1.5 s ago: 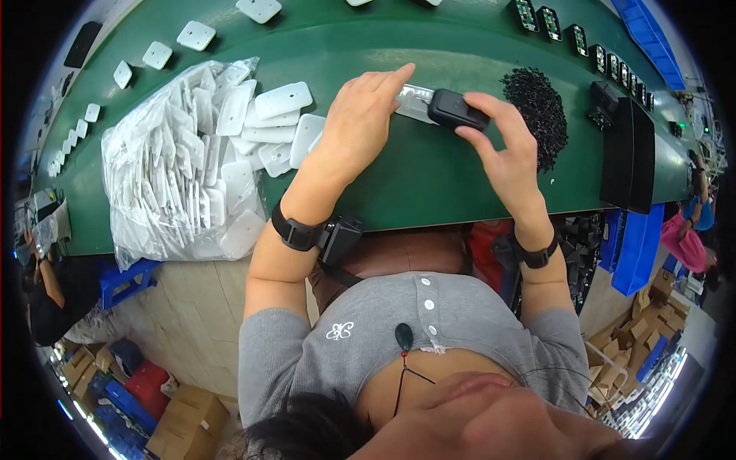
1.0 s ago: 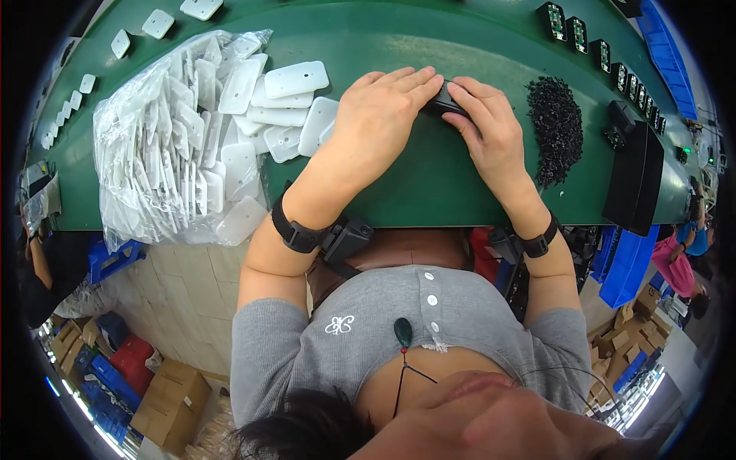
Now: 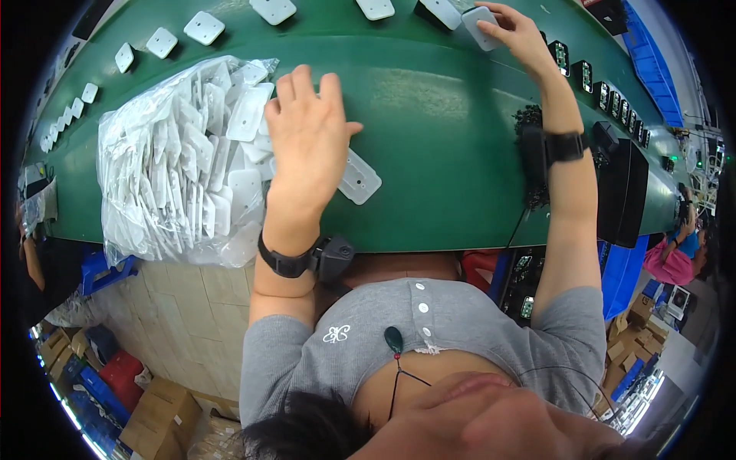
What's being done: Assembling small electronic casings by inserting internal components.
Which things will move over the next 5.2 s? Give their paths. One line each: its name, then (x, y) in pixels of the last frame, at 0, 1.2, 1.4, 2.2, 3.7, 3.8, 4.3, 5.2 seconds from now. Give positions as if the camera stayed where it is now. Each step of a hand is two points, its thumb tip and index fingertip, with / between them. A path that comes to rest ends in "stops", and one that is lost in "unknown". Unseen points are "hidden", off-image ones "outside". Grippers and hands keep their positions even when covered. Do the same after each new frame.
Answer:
black casing: (558, 58) (558, 58) (558, 58) (558, 58) (558, 58) (558, 58) (517, 30) (475, 111)
white plastic cover: hidden (434, 111) (438, 114) (422, 115) (444, 106) (446, 105) (411, 120) (435, 120)
small black button: hidden hidden hidden (428, 102) (432, 103) (433, 100) (411, 110) (437, 117)
left hand: (350, 116)/(332, 86) (412, 105)/(426, 97) (423, 107)/(431, 101) (424, 109)/(421, 105) (426, 100)/(425, 97) (425, 96)/(425, 93) (406, 90)/(399, 89) (411, 120)/(435, 90)
right hand: (483, 20)/(482, 4) (527, 119)/(537, 122) (523, 109)/(530, 111) (436, 108)/(445, 93) (438, 111)/(448, 100) (439, 108)/(449, 100) (496, 15)/(516, 1) (480, 125)/(488, 97)

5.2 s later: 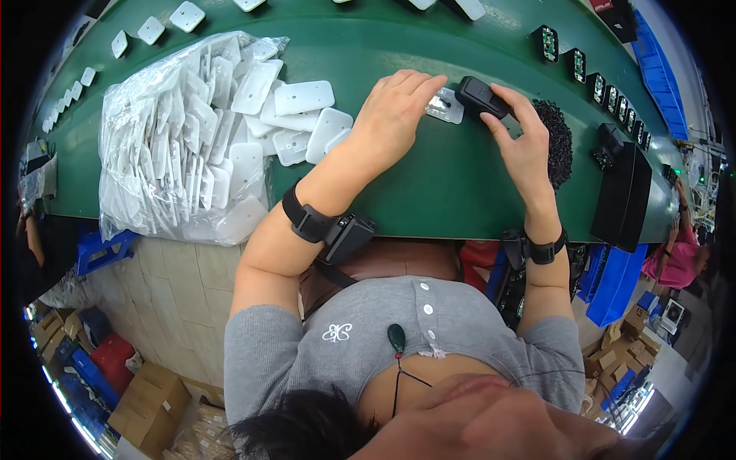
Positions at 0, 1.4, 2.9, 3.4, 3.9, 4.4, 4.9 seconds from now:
black casing: (482, 98) (488, 17) (481, 11) stops
white plastic cover: (442, 105) (495, 21) (493, 9) stops
white plastic cover: (304, 97) (304, 97) (431, 101) (440, 103) (452, 89) (451, 91) (460, 96)
left hand: (417, 106)/(442, 77) (399, 87)/(386, 71) (427, 94)/(426, 84) (438, 103)/(442, 92) (434, 102)/(436, 92) (436, 96)/(433, 98) (435, 93)/(439, 90)
right hand: (487, 115)/(496, 87) (500, 26)/(505, 15) (524, 102)/(528, 99) (457, 102)/(456, 98) (457, 106)/(461, 104) (463, 96)/(481, 86) (457, 102)/(469, 93)

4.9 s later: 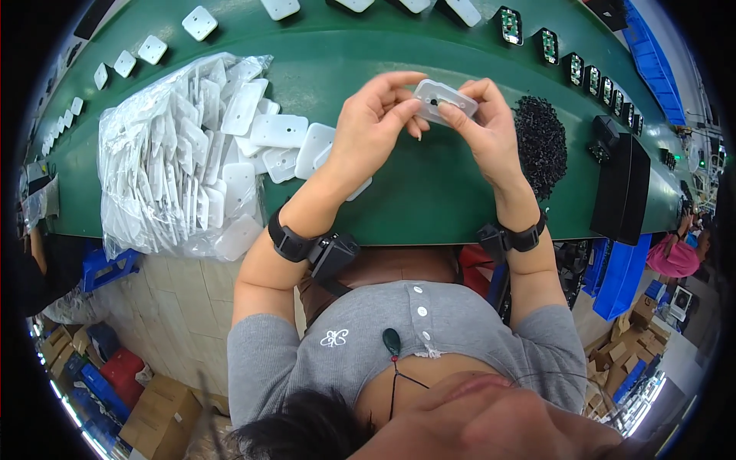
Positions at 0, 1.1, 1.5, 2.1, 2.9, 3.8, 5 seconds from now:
black casing: (509, 25) (476, 109) (414, 114) (410, 109) (462, 25) (458, 17) (458, 17)
white plastic cover: (444, 102) (417, 113) hidden hidden (472, 32) (472, 13) (472, 13)
white plastic cover: (278, 130) (278, 130) (278, 130) (278, 130) (278, 130) (294, 128) (439, 110)
left hand: (418, 101)/(422, 98) (401, 119)/(414, 84) (389, 116)/(409, 92) (389, 123)/(410, 91) (397, 94)/(386, 78) (285, 128)/(293, 104) (427, 103)/(435, 86)
right hand: (442, 108)/(454, 97) (484, 119)/(490, 97) (433, 125)/(429, 102) (434, 125)/(425, 100) (481, 29)/(480, 11) (532, 90)/(534, 82) (464, 97)/(465, 88)

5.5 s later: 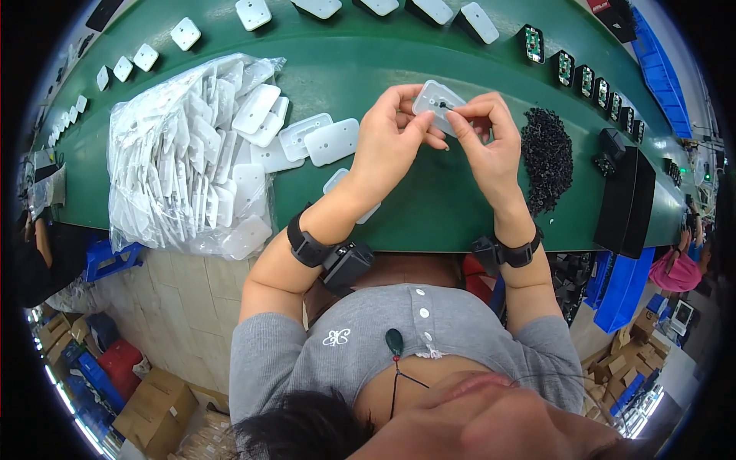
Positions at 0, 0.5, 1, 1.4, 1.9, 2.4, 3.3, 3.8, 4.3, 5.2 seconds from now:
black casing: (531, 44) (531, 44) (531, 44) (531, 44) (505, 52) (485, 112) (437, 118) (440, 97) (492, 42) (481, 31)
white plastic cover: (442, 108) (447, 103) (455, 117) (434, 116) (428, 133) (438, 123) (450, 104) (457, 91) (496, 36) (496, 27)
small black button: (443, 105) (436, 106) (430, 108) (425, 110) (432, 115) (438, 120) hidden hidden hidden hidden
left hand: (428, 111)/(424, 90) (437, 115)/(435, 112) (439, 116)/(437, 117) (410, 100)/(412, 101) (438, 152)/(420, 110) (414, 124)/(436, 98) (399, 131)/(424, 103) (429, 116)/(422, 89) (433, 115)/(424, 90) (306, 146)/(321, 119)
right hand: (451, 116)/(457, 113) (448, 117)/(451, 115) (450, 123)/(460, 109) (475, 71)/(487, 64) (506, 57)/(516, 36) (492, 129)/(500, 101) (451, 138)/(444, 110) (455, 114)/(457, 74) (499, 29)/(498, 18) (539, 124)/(545, 120)

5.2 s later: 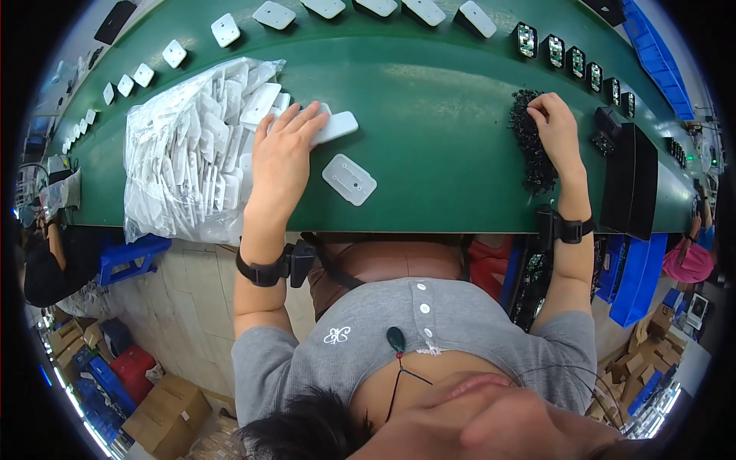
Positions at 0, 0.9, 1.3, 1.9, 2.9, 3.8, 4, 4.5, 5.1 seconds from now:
black casing: (524, 40) (524, 40) (524, 40) (524, 40) (524, 40) (481, 92) (477, 113) (423, 97) (413, 101)
white plastic cover: (332, 128) (444, 98) (430, 91) (438, 88) (429, 91) (412, 103) (422, 110) (416, 115) (445, 67)
small black button: hidden (469, 86) (437, 95) (433, 90) (421, 87) (413, 102) (425, 108) hidden hidden
left hand: (308, 139)/(321, 113) (436, 102)/(444, 91) (421, 96)/(431, 88) (425, 97)/(428, 89) (404, 80)/(410, 77) (402, 120)/(408, 85) (401, 120)/(421, 94) (390, 102)/(411, 76) (394, 120)/(403, 97)
right hand: (531, 107)/(536, 102) (480, 79)/(488, 64) (443, 97)/(446, 90) (444, 96)/(451, 98) (434, 93)/(446, 84) (473, 94)/(482, 69) (467, 125)/(473, 103) (439, 111)/(435, 85) (433, 119)/(422, 97)

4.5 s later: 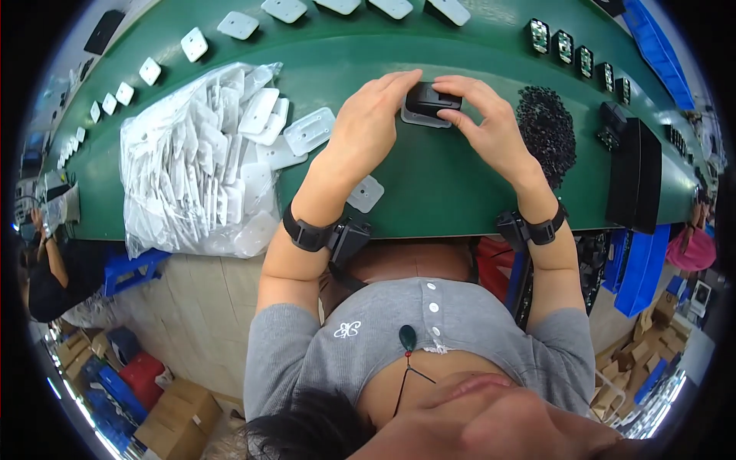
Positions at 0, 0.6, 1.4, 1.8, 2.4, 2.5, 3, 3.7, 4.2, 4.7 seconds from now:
black casing: (437, 14) (437, 14) (437, 14) (437, 14) outside outside (418, 2) (409, 2) (407, 2) (402, 2)
white plastic cover: (450, 9) (450, 9) (450, 9) (450, 9) outside outside outside outside outside outside
black casing: (432, 100) (424, 104) (467, 22) (466, 18) hidden hidden hidden hidden hidden hidden
white plastic cover: (423, 116) (453, 61) (478, 18) (476, 14) hidden hidden hidden hidden hidden hidden
white plastic cover: (309, 131) (309, 131) (309, 131) (316, 126) (316, 123) (317, 121) (319, 115) (383, 85) (389, 87) (389, 90)
left hand: (396, 103)/(417, 75) (400, 122)/(408, 97) (436, 102)/(422, 83) (324, 135)/(313, 116) (312, 137)/(304, 113) (314, 136)/(304, 113) (319, 130)/(309, 108) (384, 98)/(373, 74) (389, 103)/(379, 78) (389, 107)/(380, 81)
right hand: (447, 111)/(442, 85) (441, 119)/(428, 97) (477, 7)/outside (470, 6)/(468, 2) outside outside (433, 15)/outside (418, 10)/outside (420, 12)/outside (418, 14)/outside

